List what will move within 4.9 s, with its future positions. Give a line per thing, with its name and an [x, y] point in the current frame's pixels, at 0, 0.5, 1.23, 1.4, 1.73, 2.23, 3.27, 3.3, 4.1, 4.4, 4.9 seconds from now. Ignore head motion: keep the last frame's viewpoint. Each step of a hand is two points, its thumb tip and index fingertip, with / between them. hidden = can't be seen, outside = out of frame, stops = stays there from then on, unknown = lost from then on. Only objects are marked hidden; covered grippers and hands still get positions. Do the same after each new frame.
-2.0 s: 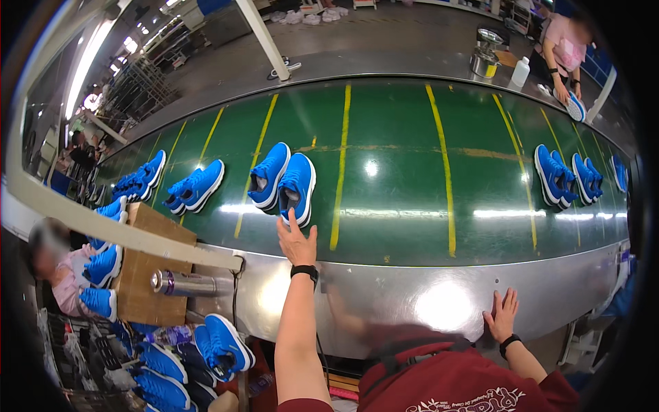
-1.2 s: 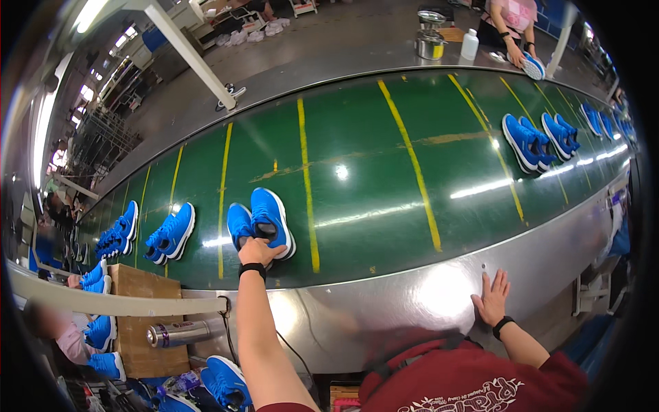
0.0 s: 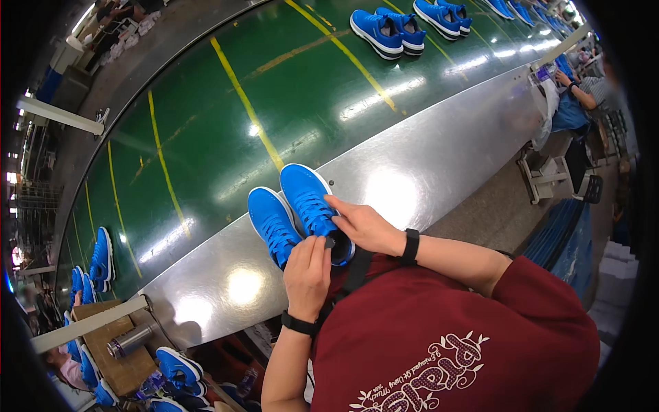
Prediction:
blue sneaker with white sole: [314, 209] [307, 205] [309, 205] [306, 204] [312, 209] [302, 202] [319, 213] [319, 213] [312, 205] stops
left hand: [326, 250]/[321, 237] [359, 254]/[347, 246] [360, 250]/[344, 238] [361, 251]/[346, 237] [361, 253]/[347, 240] [362, 248]/[354, 243] [362, 247]/[349, 235] [361, 247]/[349, 235] [353, 247]/[341, 234] [353, 249]/[341, 238] [352, 253]/[340, 240]
right hand: [337, 221]/[328, 195] [327, 223]/[318, 206] [329, 221]/[317, 214] [329, 217]/[316, 214] [319, 187]/[310, 177] [318, 235]/[299, 228] [292, 199]/[274, 191] [288, 194]/[270, 186] [336, 215]/[321, 196] [333, 206]/[327, 195] [325, 207]/[315, 198]

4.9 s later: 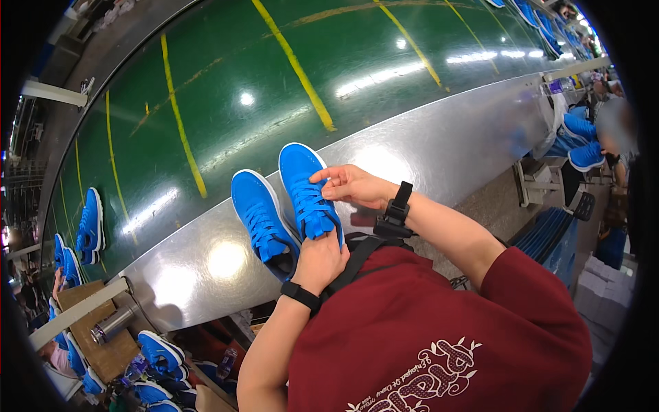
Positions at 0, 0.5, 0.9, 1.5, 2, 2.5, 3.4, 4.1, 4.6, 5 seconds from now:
blue sneaker with white sole: [264, 224] [264, 224] [264, 224] [263, 226] [267, 220] [269, 223] [265, 216] [275, 228] [248, 219] [243, 215]
left hand: [345, 245]/[333, 229] [346, 247]/[334, 230] [348, 240]/[336, 224] [283, 255]/[238, 235] [291, 241]/[245, 216] [284, 245]/[253, 218] [288, 242]/[249, 218] [284, 246]/[250, 221] [256, 250]/[254, 239] [263, 253]/[266, 240]
right hand: [321, 194]/[310, 183] [316, 200]/[323, 190] [342, 212]/[337, 177] [289, 230]/[269, 210] [284, 231]/[276, 212] [281, 235]/[266, 218] [277, 237]/[250, 227] [229, 204]/[223, 191] [275, 284]/[269, 268] [270, 269]/[266, 262]

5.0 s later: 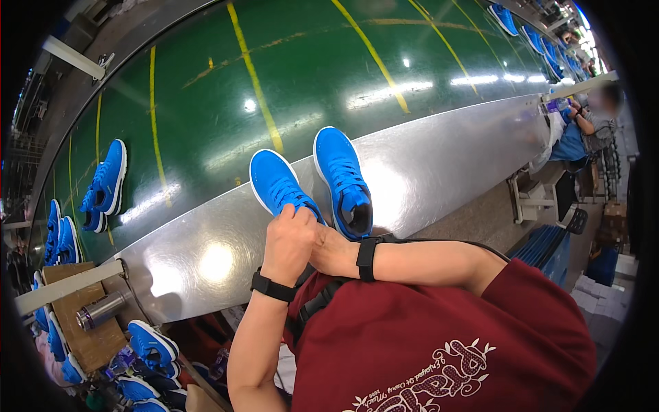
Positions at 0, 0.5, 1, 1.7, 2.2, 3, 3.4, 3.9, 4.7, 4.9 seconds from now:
blue sneaker with white sole: [344, 182] [344, 182] [344, 182] [344, 182] [344, 182] [322, 174] [326, 167] [305, 172] stops
blue sneaker with white sole: [282, 190] [281, 193] [284, 203] [275, 206] [273, 206] [284, 198] [289, 192] [283, 195] [274, 200] [276, 201]
left hand: [303, 227]/[309, 213] [299, 231]/[276, 202] [303, 233]/[258, 207] [300, 225]/[261, 199] [302, 226]/[256, 206] [308, 231]/[264, 196] [304, 223]/[267, 191] [303, 221]/[266, 196] [298, 227]/[260, 198] [296, 225]/[261, 198]
right hand: [302, 250]/[297, 243] [304, 250]/[297, 239] [309, 193]/[298, 180] [294, 205]/[281, 193] [285, 187]/[272, 175] [339, 253]/[325, 234] [335, 238]/[322, 219] [311, 202]/[299, 187] [299, 204]/[276, 185] [290, 194]/[273, 176]

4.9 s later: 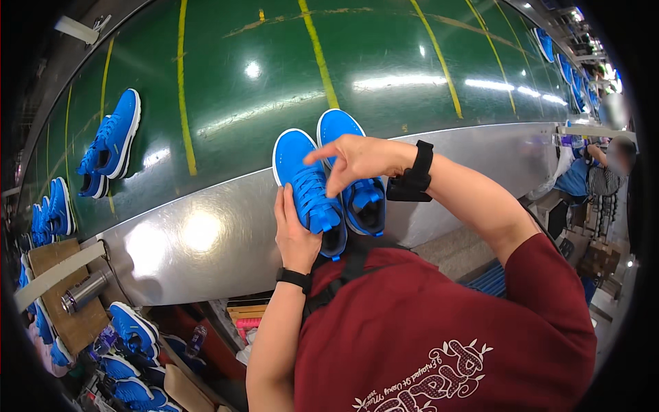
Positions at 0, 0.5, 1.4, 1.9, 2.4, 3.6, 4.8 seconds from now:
blue sneaker with white sole: [352, 175] [352, 175] [415, 83] [421, 21] stops
blue sneaker with white sole: [309, 192] [303, 192] [384, 96] [380, 17] stops
left hand: [320, 217]/[287, 184] [316, 220]/[280, 185] outside/[398, 218] unknown
right hand: [331, 187]/[308, 162] [355, 230]/[344, 207] [386, 140]/[393, 116] [390, 69]/[393, 44] [390, 213]/[397, 190] [334, 210]/[326, 199] [125, 188]/[103, 170]

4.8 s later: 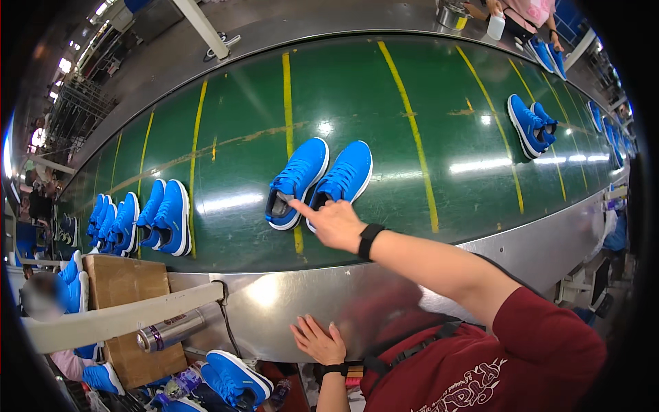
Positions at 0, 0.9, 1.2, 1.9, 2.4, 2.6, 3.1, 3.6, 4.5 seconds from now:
blue sneaker with white sole: [343, 180] [491, 237] [501, 259] [498, 260] [497, 261] [495, 259] [496, 259] [498, 258] [515, 233]
blue sneaker with white sole: [297, 182] [467, 264] [480, 283] [473, 277] [471, 269] [472, 266] [474, 266] [478, 266] [492, 251]
left hand: [333, 325]/[307, 316] [308, 320]/[287, 310] [393, 305]/[388, 314] [456, 305]/[459, 278] [459, 293]/[450, 267] [465, 289]/[457, 264] [460, 292]/[471, 274] [469, 293]/[478, 278] [434, 290]/[413, 272]
right hand: [317, 228]/[293, 199] [464, 301]/[467, 275] [476, 330]/[477, 303] [474, 320]/[470, 308] [471, 325]/[474, 299] [467, 323]/[473, 296] [469, 322]/[475, 303] [472, 320]/[478, 301] [495, 293]/[495, 271]

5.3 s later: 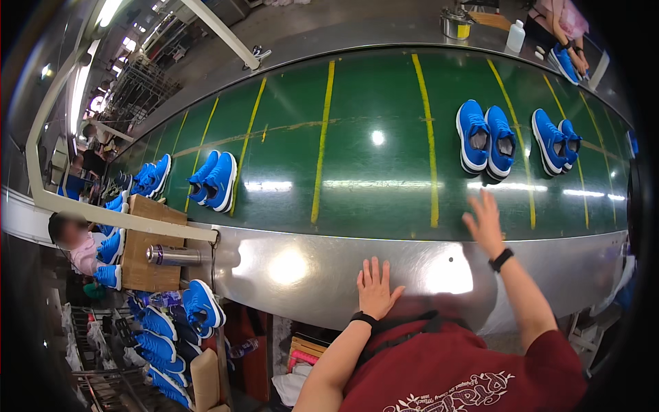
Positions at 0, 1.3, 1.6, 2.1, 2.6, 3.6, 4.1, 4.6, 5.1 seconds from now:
blue sneaker with white sole: [220, 181] [220, 179] [230, 182] [360, 259] [398, 287] [394, 273] [392, 266] [392, 264] [378, 270]
blue sneaker with white sole: [204, 177] [207, 172] [216, 193] [325, 244] [339, 263] stops
left hand: [403, 286]/[386, 262] [225, 216]/[221, 200] [244, 205]/[233, 200] [353, 299]/[347, 285] [383, 316]/[379, 304] [394, 314]/[387, 309] [394, 316]/[388, 310] [396, 313]/[386, 311] [399, 312]/[393, 308]
right hand: [468, 217]/[472, 197] [427, 302]/[444, 276] [421, 299]/[438, 273] [395, 282]/[397, 268] [393, 295]/[395, 278] [395, 290]/[390, 279] [403, 276]/[402, 257] [382, 287]/[370, 274] [384, 281]/[373, 266]

